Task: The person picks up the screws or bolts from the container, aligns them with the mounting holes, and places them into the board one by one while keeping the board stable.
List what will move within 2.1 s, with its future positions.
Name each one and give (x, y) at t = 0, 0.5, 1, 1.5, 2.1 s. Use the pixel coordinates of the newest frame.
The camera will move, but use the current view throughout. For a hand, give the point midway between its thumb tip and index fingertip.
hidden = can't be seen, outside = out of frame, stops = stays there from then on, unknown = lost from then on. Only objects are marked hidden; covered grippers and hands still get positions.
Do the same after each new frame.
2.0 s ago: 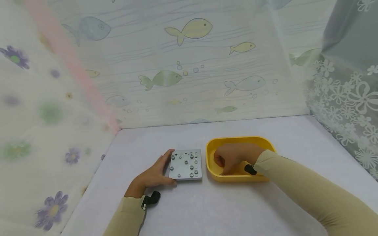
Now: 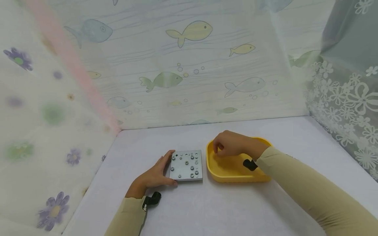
small silver screw: (216, 155) (208, 149) (199, 150) (196, 153) (195, 154)
right hand: (215, 154) (206, 149) (197, 148) (194, 151) (194, 152)

